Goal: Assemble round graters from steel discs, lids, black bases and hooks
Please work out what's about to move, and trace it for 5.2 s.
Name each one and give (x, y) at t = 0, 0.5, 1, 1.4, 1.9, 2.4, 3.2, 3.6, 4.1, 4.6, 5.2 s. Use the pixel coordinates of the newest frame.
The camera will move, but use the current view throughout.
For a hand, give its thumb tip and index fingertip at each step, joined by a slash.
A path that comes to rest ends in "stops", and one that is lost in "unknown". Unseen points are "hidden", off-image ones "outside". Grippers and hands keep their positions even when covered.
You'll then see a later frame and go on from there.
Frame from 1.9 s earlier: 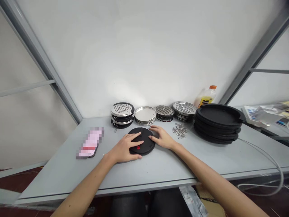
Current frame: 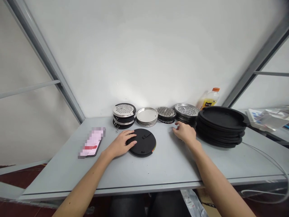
small metal hook: hidden (168, 121) (155, 123) (156, 121) (148, 123) (142, 128) (142, 129) stops
left hand: (136, 142)/(138, 136) (136, 144)/(138, 133) (141, 157)/(143, 139) (152, 140)/(142, 144) (139, 130)/(141, 130) (144, 132)/(145, 134) (141, 130)/(142, 131) (139, 129)/(139, 130) (141, 130)/(141, 130) (142, 131)/(143, 131) (142, 134)/(144, 128)
right hand: (176, 129)/(175, 126) (171, 117)/(170, 114) (154, 122)/(151, 114) (154, 121)/(156, 109) (150, 122)/(148, 114) (145, 129)/(144, 124) (145, 131)/(142, 130) (145, 133)/(144, 130) (146, 131)/(144, 127) (147, 131)/(145, 129) (147, 127)/(145, 128)

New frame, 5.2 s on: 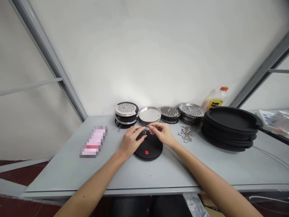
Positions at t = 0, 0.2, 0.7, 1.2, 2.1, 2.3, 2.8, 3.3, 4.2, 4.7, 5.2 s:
left hand: (144, 134)/(147, 128) (143, 132)/(146, 129) (144, 135)/(147, 126) (142, 131)/(144, 129) (142, 129)/(143, 129) (144, 134)/(142, 124) (146, 140)/(146, 129) (146, 136)/(146, 132) stops
right hand: (150, 127)/(148, 127) (149, 127)/(147, 129) (150, 130)/(145, 129) (145, 134)/(144, 132) (146, 133)/(143, 131) (150, 128)/(147, 127) (150, 130)/(147, 129) (149, 131)/(144, 130) (149, 131)/(143, 132) stops

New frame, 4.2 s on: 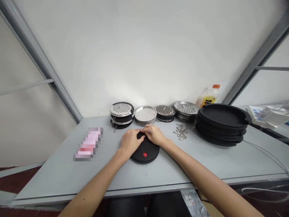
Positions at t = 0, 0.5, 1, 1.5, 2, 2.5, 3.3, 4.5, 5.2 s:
round steel grater with black base: (144, 148) (144, 149) (145, 149) (145, 150) (145, 150) (145, 150) (146, 150) (145, 149) (138, 134)
left hand: (143, 136)/(142, 131) (142, 137)/(141, 132) (142, 137)/(141, 132) (142, 136)/(142, 133) (143, 137)/(143, 134) (144, 138)/(143, 136) (145, 138)/(146, 134) (141, 173)/(147, 139) (131, 140)/(137, 125)
right hand: (144, 131)/(139, 133) (144, 131)/(139, 133) (146, 131)/(140, 134) (146, 133)/(140, 134) (147, 134)/(142, 136) (146, 134)/(144, 135) (151, 133)/(147, 134) (151, 132)/(144, 133) (150, 129)/(143, 126)

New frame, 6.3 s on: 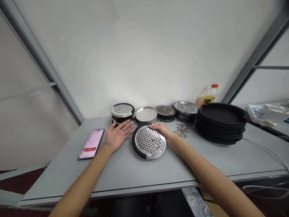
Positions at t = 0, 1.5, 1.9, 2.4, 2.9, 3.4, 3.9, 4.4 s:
round steel grater with black base: (149, 142) (150, 137) (149, 141) (146, 137) (143, 136) stops
left hand: (117, 120)/(130, 120) (140, 150)/(138, 128) (137, 141)/(141, 130) (135, 139)/(139, 131) (134, 139)/(138, 130) (137, 141)/(139, 130) (139, 151)/(141, 133) (138, 152)/(140, 133)
right hand: (149, 126)/(148, 128) (151, 124)/(148, 127) (149, 126)/(146, 130) (158, 122)/(151, 118) (146, 147)/(140, 133) (148, 142)/(143, 134) (147, 153)/(141, 139) (148, 155)/(143, 134)

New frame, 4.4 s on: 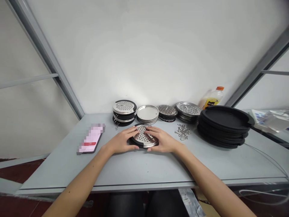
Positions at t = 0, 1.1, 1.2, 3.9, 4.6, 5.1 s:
round steel grater with black base: (144, 136) (142, 136) (142, 135) (144, 128) (145, 127) (140, 118)
small metal hook: hidden hidden hidden hidden (158, 135) (154, 127)
left hand: (138, 149)/(141, 131) (139, 154)/(138, 128) (141, 153)/(140, 128) (159, 152)/(163, 137) (136, 129)/(135, 123) (131, 123)/(128, 118)
right hand: (148, 153)/(144, 132) (146, 149)/(145, 127) (145, 146)/(144, 127) (153, 133)/(148, 127) (155, 129)/(152, 122) (157, 130)/(153, 119)

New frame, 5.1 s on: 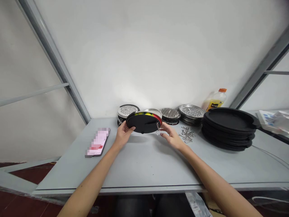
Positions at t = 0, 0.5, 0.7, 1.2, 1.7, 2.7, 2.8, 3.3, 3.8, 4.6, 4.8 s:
round steel grater with black base: (144, 122) (124, 101) (130, 101) (129, 107) stops
small metal hook: (158, 130) (140, 102) hidden hidden hidden hidden hidden hidden hidden hidden hidden
left hand: (135, 126)/(133, 121) (118, 109)/(113, 104) (123, 105)/(126, 102) (125, 109)/(127, 106) (127, 117)/(128, 111) (127, 114)/(127, 109) (127, 114)/(127, 109) (132, 119)/(133, 111) (145, 143)/(147, 137) (145, 145)/(144, 137) (144, 145)/(144, 137)
right hand: (161, 133)/(156, 122) (161, 126)/(157, 124) (161, 127)/(157, 128) (160, 130)/(156, 131) (160, 131)/(156, 132) (159, 133)/(155, 134) (159, 134)/(155, 134) (159, 134)/(155, 136) (157, 137)/(154, 133) stops

